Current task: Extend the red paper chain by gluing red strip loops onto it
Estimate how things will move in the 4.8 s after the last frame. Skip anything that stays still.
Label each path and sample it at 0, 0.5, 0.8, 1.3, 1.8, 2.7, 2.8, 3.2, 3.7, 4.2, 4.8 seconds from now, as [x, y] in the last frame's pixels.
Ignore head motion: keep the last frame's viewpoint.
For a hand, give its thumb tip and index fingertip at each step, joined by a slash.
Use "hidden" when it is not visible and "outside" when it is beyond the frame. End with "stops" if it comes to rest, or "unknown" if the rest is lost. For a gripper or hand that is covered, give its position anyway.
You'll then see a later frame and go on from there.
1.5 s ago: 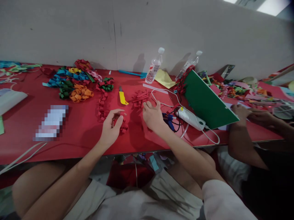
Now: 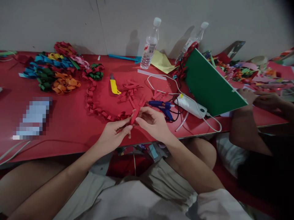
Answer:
red paper chain: [95, 110] [95, 110] [95, 110] [95, 110] [90, 97] [90, 114] [90, 114] [90, 114] [84, 110] stops
red paper strip: [135, 115] [134, 116] [134, 116] [165, 108] [211, 142] [231, 99] [232, 98] [155, 113] [135, 114] [129, 118] [127, 115]
left hand: [133, 126]/[135, 124] [132, 126]/[132, 134] [132, 126]/[133, 127] [130, 128]/[128, 111] [110, 113]/[115, 107] unknown
right hand: [136, 119]/[136, 113] [134, 120]/[134, 114] [134, 120]/[134, 115] [171, 100]/[167, 93] [206, 122]/[202, 126] [232, 96]/[247, 87] [234, 95]/[246, 86] [164, 104]/[158, 100] [141, 110]/[141, 108] [134, 115]/[133, 114] [134, 115]/[139, 111]

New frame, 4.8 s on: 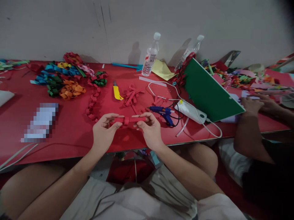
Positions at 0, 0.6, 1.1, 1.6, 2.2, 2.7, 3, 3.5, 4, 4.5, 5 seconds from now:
red paper chain: [91, 114] [94, 114] [94, 114] [95, 113] [96, 113] [96, 113] [96, 113] [96, 113] [95, 110] [95, 112] [97, 113]
red paper strip: [129, 120] [129, 124] [127, 124] [127, 124] [130, 125] [127, 124] [127, 125] [128, 124] [120, 117] [123, 121] [126, 123]
blue hot glue gun: [164, 112] [164, 112] [164, 112] [164, 112] [164, 112] [164, 112] [164, 112] [164, 112] [163, 112] [161, 122] [151, 126]
left hand: [123, 121]/[118, 116] [127, 125]/[120, 112] [126, 126]/[123, 121] [127, 126]/[122, 120] [130, 129]/[128, 123] [126, 125]/[123, 120] [127, 127]/[124, 122] [127, 126]/[125, 121] [117, 119]/[114, 113] [121, 122]/[118, 117] [123, 125]/[121, 119]
right hand: [136, 120]/[141, 116] [134, 128]/[136, 112] [133, 129]/[129, 116] [133, 129]/[129, 127] [138, 126]/[130, 121] [132, 128]/[127, 125] [131, 129]/[128, 128] [134, 128]/[131, 126] [162, 118]/[166, 115] [159, 127]/[154, 121] [153, 131]/[149, 128]

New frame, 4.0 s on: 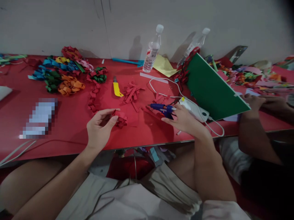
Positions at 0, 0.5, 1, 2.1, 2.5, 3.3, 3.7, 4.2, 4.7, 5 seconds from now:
red paper strip: [119, 114] [123, 118] [125, 120] [125, 121] [126, 121] [123, 116] stops
blue hot glue gun: [164, 109] [163, 120] [153, 124] [152, 124] [154, 123] [164, 113] [164, 117] [164, 118] [165, 104] [165, 104]
left hand: [117, 116]/[113, 110] [120, 119]/[118, 113] [123, 122]/[121, 116] [124, 123]/[123, 117] [124, 123]/[123, 117] [121, 118]/[117, 114] stops
right hand: [163, 116]/[167, 112] [160, 125]/[155, 119] [154, 128]/[150, 125] [154, 129]/[150, 127] [155, 128]/[153, 128] [168, 117]/[167, 120] [167, 121]/[164, 112] [169, 121]/[170, 122] [166, 109]/[167, 108] [167, 110]/[171, 100]

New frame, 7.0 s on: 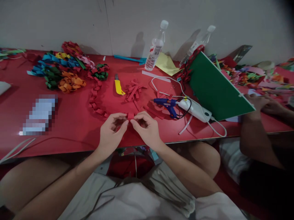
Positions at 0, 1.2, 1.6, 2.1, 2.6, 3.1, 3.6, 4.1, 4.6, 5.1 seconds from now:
red paper strip: [130, 116] [133, 119] [134, 121] [131, 119] [132, 120] [132, 120] [131, 121] [132, 122] [130, 122] [121, 112]
left hand: [128, 122]/[125, 116] [130, 124]/[129, 116] [131, 125]/[132, 118] [129, 124]/[127, 119] [127, 123]/[128, 124] [128, 123]/[128, 124] [127, 124]/[127, 123] [126, 126]/[127, 125] [128, 125]/[128, 116] [122, 118]/[119, 107]
right hand: [132, 121]/[133, 121] [129, 125]/[133, 123] [131, 123]/[136, 128] [132, 123]/[132, 123] [132, 124]/[132, 124] [134, 125]/[134, 126] [134, 126]/[135, 127] [134, 127]/[135, 128] [136, 121]/[135, 124] [156, 114]/[153, 111]

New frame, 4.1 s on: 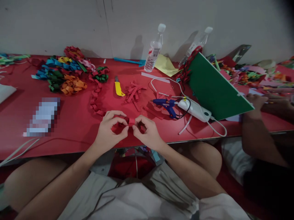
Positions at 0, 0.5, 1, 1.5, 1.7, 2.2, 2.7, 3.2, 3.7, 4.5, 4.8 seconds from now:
red paper strip: [131, 122] [129, 122] [120, 112] [123, 118] [126, 118] [126, 119] [130, 121] [126, 110] stops
red paper strip: hidden hidden hidden [137, 125] [136, 124] [133, 124] [137, 123] [140, 124] [135, 134] [128, 125] [128, 124]
left hand: [126, 126]/[126, 126] [128, 126]/[128, 117] [122, 118]/[119, 108] [126, 122]/[123, 112] [129, 123]/[126, 114] [123, 120]/[121, 119] [128, 131]/[127, 115] [128, 134]/[130, 124] [130, 142]/[136, 143] [127, 123]/[129, 122] [128, 123]/[131, 121]
right hand: [133, 128]/[135, 128] [135, 121]/[135, 124] [155, 114]/[153, 112] [143, 123]/[136, 119] [143, 124]/[134, 120] [138, 123]/[134, 121] [142, 121]/[137, 121] [148, 117]/[148, 115] [140, 122]/[138, 123] [131, 131]/[135, 128] [132, 128]/[132, 128]

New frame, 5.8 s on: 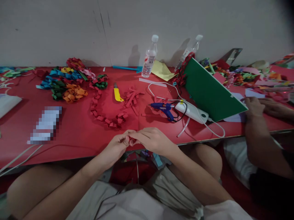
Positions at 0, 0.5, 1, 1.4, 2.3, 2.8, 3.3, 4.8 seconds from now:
red paper strip: [123, 116] [122, 117] hidden hidden [124, 122] [122, 121] [125, 122] [130, 128]
red paper strip: [131, 139] [135, 124] [135, 123] [137, 120] [134, 118] [132, 121] [133, 122] [131, 122]
left hand: [133, 139]/[128, 146] [124, 122]/[126, 115] [122, 117]/[124, 111] [116, 117]/[122, 115] [120, 120]/[122, 116] [119, 120]/[120, 115] [122, 122]/[121, 117] [127, 126]/[128, 121]
right hand: [135, 141]/[127, 138] [142, 122]/[140, 119] [152, 122]/[143, 124] [154, 122]/[144, 124] [147, 119]/[144, 117] [147, 122]/[140, 123] [145, 120]/[143, 119] [138, 125]/[132, 120]

